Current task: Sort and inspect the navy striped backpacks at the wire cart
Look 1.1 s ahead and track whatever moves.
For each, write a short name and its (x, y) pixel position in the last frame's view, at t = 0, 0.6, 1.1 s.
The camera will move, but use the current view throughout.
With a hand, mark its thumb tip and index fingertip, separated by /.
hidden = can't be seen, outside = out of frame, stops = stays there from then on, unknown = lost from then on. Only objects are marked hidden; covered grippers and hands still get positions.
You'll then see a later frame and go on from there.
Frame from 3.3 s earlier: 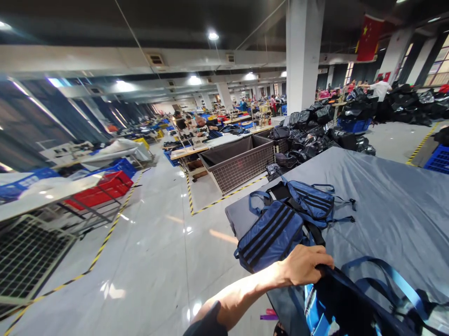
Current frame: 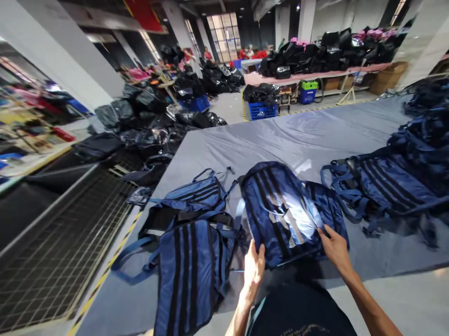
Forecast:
navy striped backpack: (279, 213) (313, 220) (313, 220)
navy striped backpack: (189, 275) (203, 275) (219, 271)
left hand: (262, 245)/(257, 237) (227, 267)/(225, 258) (194, 296)/(192, 291)

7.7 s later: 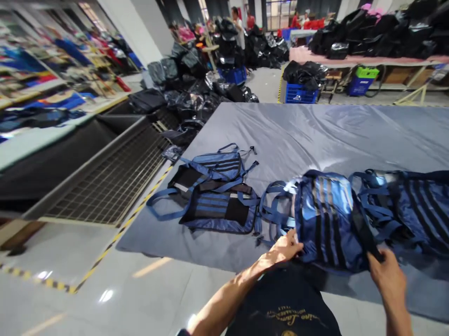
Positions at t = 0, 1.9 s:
navy striped backpack: (221, 208) (261, 234)
left hand: (299, 246)/(297, 233) (190, 244)/(203, 232)
right hand: (367, 251)/(371, 252) (284, 214)/(291, 212)

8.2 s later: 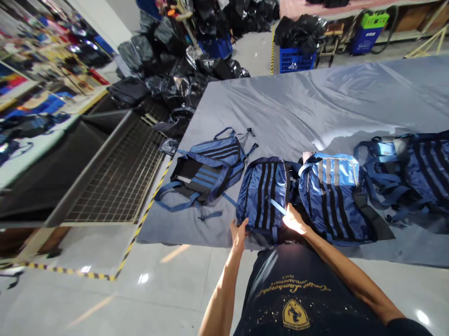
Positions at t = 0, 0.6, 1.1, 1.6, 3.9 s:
navy striped backpack: (265, 198) (317, 188) (343, 209) (336, 207) hidden
left hand: (249, 219)/(241, 218) (284, 207)/(280, 199) unknown
right hand: (283, 216)/(281, 207) (348, 215)/(354, 204) (388, 197)/(391, 186) (365, 200)/(360, 198) (308, 229)/(302, 226)

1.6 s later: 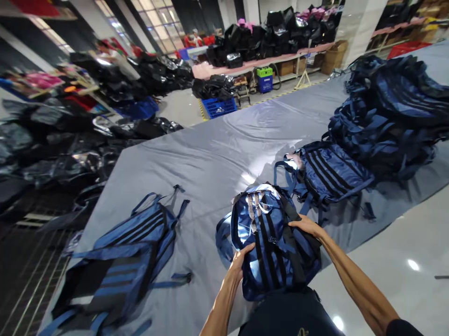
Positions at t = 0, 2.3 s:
left hand: (257, 244)/(257, 244) (136, 298)/(128, 295)
right hand: (289, 224)/(289, 220) (253, 287)/(249, 283)

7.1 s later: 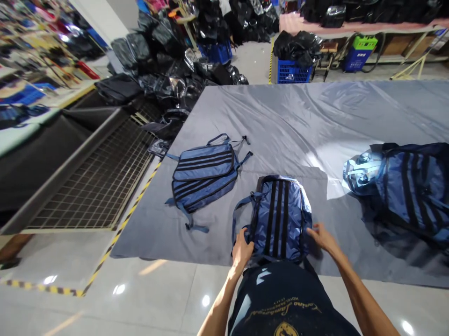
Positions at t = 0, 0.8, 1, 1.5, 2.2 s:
navy striped backpack: (279, 219) (282, 219) (287, 214) (299, 206) (299, 206)
navy striped backpack: (203, 189) (203, 189) (203, 189) (204, 190) (225, 223)
left hand: (250, 243)/(247, 229) (250, 239)/(251, 228) (256, 236)/(257, 225) (208, 208)/(202, 198) (237, 231)/(233, 221)
right hand: (307, 228)/(311, 226) (288, 188)/(288, 183) (270, 215)/(271, 205) (285, 210)/(285, 199) (270, 229)/(269, 227)

